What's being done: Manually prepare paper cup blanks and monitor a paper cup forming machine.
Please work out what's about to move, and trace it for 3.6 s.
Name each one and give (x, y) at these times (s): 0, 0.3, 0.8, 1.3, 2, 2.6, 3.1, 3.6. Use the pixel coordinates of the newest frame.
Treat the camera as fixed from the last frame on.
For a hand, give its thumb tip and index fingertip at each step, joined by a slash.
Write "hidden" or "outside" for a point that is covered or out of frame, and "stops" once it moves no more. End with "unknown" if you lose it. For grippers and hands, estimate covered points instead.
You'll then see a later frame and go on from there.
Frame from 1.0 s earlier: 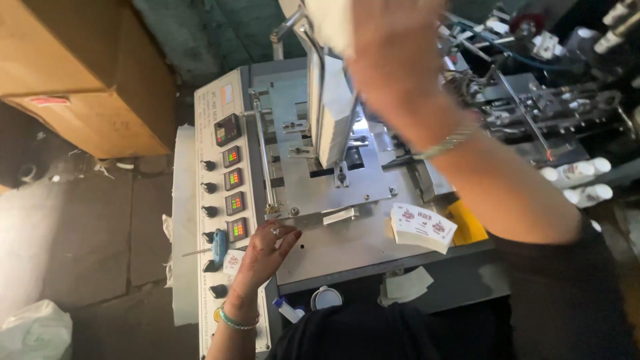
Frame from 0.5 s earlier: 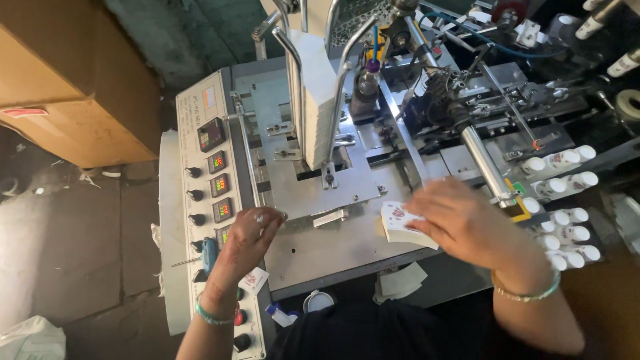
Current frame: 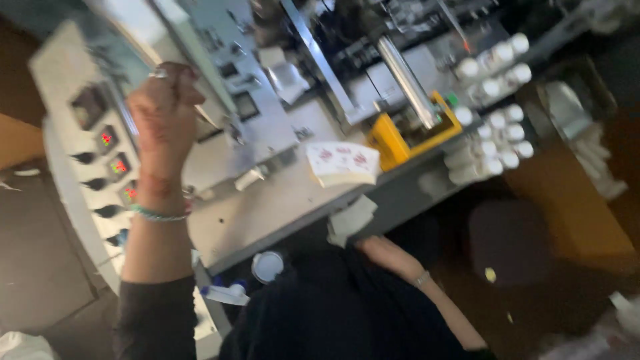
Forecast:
bundle of printed paper cup blanks: (343, 159) (343, 159) (336, 152) (333, 168) (331, 249) (316, 240) (309, 228) (282, 197)
left hand: (179, 75)/(198, 81) (294, 201)/(295, 196) (332, 244)/(323, 245) (311, 222)/(313, 230) (324, 257)/(318, 250) (321, 247)/(314, 235) (306, 225)/(303, 228) (269, 198)/(267, 194)
right hand: (361, 252)/(358, 253) (376, 250)/(378, 246) (342, 167)/(343, 152) (349, 185)/(357, 173) (334, 245)/(327, 237) (304, 230)/(325, 228) (315, 221)/(314, 202) (352, 169)/(354, 154)

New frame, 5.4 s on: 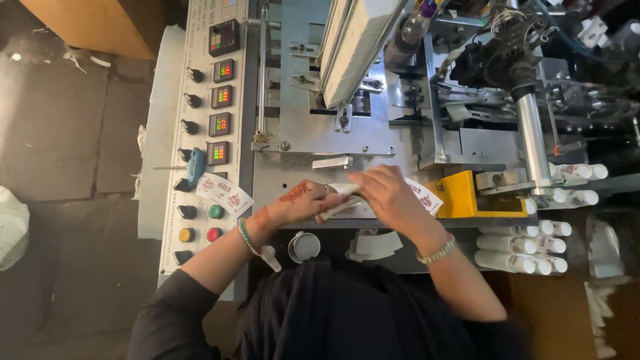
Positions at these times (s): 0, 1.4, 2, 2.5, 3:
bundle of printed paper cup blanks: (345, 197) (328, 192) (328, 192) (328, 192) hidden
bundle of printed paper cup blanks: (424, 198) (375, 242) (361, 253) (347, 231) (336, 192)
left hand: (344, 206)/(334, 207) (353, 250)/(351, 248) (359, 264)/(350, 237) (343, 243)/(341, 226) (334, 210)/(323, 182)
right hand: (358, 193)/(350, 175) (379, 252)/(379, 236) (370, 255)/(362, 238) (345, 219)/(355, 222) (342, 193)/(343, 181)

